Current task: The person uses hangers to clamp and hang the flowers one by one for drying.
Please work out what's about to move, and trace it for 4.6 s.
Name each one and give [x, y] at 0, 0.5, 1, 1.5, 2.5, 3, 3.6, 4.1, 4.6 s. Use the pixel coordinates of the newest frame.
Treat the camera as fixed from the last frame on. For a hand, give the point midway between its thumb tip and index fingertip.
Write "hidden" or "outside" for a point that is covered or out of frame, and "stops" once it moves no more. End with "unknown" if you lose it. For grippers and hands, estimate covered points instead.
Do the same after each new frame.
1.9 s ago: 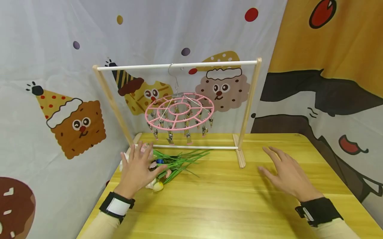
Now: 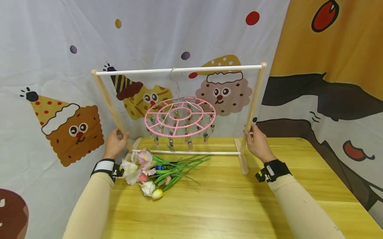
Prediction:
wooden rack with white rails: [180, 70] [189, 69] [198, 70] [209, 71] [222, 72] stops
pink round clip hanger: [180, 116] [189, 117] [198, 118] [207, 119] [217, 123] stops
left hand: [125, 131] [129, 133] [134, 134] [140, 137] [145, 141] [146, 143] [146, 142] [145, 147] [166, 158]
right hand: [249, 130] [258, 130] [267, 131] [276, 133] [288, 138] [291, 139] [293, 139] [292, 145] [288, 157]

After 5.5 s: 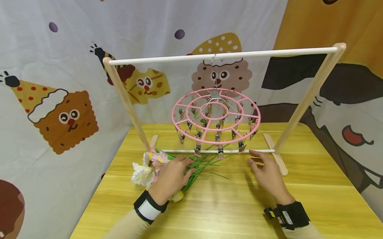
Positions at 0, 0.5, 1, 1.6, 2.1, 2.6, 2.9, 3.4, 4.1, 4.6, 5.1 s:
pink tulip with green stem: [198, 165] [198, 165] [199, 164] [209, 163] [220, 163] [224, 164] [226, 163] [231, 162] [234, 160] stops
left hand: [197, 168] [198, 171] [199, 171] [207, 168] [213, 168] [215, 168] [214, 168] [209, 163] [217, 152] [223, 152] [223, 152]
right hand: [252, 157] [238, 160] [229, 166] [225, 165] [230, 163] [231, 163] [234, 163] [242, 162] [244, 159] [243, 155] [245, 153]

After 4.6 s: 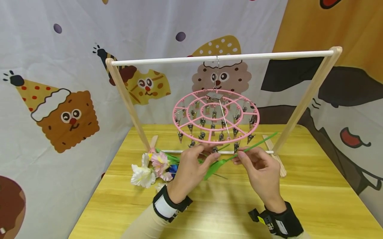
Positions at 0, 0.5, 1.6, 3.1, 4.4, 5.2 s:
left hand: [222, 152] [222, 152] [220, 152] [222, 150] [212, 157] [196, 167]

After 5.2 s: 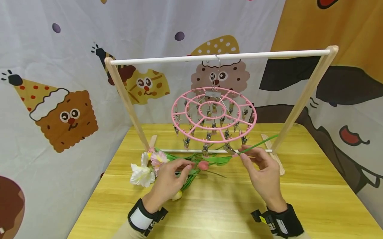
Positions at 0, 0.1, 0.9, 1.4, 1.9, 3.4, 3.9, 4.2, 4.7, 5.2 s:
pink tulip with green stem: [238, 154] [238, 154] [245, 146] stops
pink rose with thin stem: hidden hidden [212, 173] [211, 175] [202, 176] [195, 177] [200, 175] [202, 173] [207, 171] [209, 168]
bunch of artificial flowers: [166, 171] [166, 171] [166, 171] [167, 172] [168, 174] [171, 178] stops
left hand: [195, 166] [194, 167] [196, 175] [197, 172] [194, 171] [185, 172] [184, 173] [184, 172] stops
right hand: [245, 156] [245, 156] [227, 174] [221, 182] [221, 187] [217, 194] [224, 187] [233, 182] [249, 178] [244, 168]

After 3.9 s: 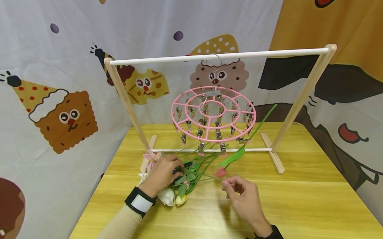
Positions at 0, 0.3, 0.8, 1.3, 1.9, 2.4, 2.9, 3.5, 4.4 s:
pink rose with thin stem: [200, 175] [203, 172] [208, 170] [210, 167] [211, 166] [215, 166] [225, 167] [235, 163] [233, 164]
left hand: [184, 172] [185, 171] [185, 169] [186, 169] [186, 169] [185, 162] [182, 158] [177, 160] [207, 169]
right hand: [225, 186] [234, 181] [249, 177] [244, 167] [227, 169] [230, 167] [241, 166] [257, 163] [251, 162]

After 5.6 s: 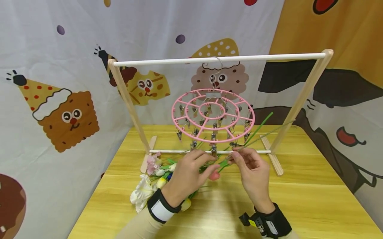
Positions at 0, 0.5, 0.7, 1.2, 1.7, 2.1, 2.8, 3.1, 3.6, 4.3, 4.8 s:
pink rose with thin stem: [239, 153] [236, 153] [235, 152] [235, 151] [234, 151] [232, 153] [230, 152] [230, 152] [231, 151] [236, 150] [242, 145]
left hand: [220, 164] [215, 152] [217, 150] [222, 151] [219, 148] [215, 147] [215, 148] [216, 148] [218, 149] [226, 148] [221, 154]
right hand: [236, 155] [236, 153] [234, 152] [234, 152] [234, 152] [233, 152] [230, 155] [230, 155] [232, 155] [237, 152] [242, 149]

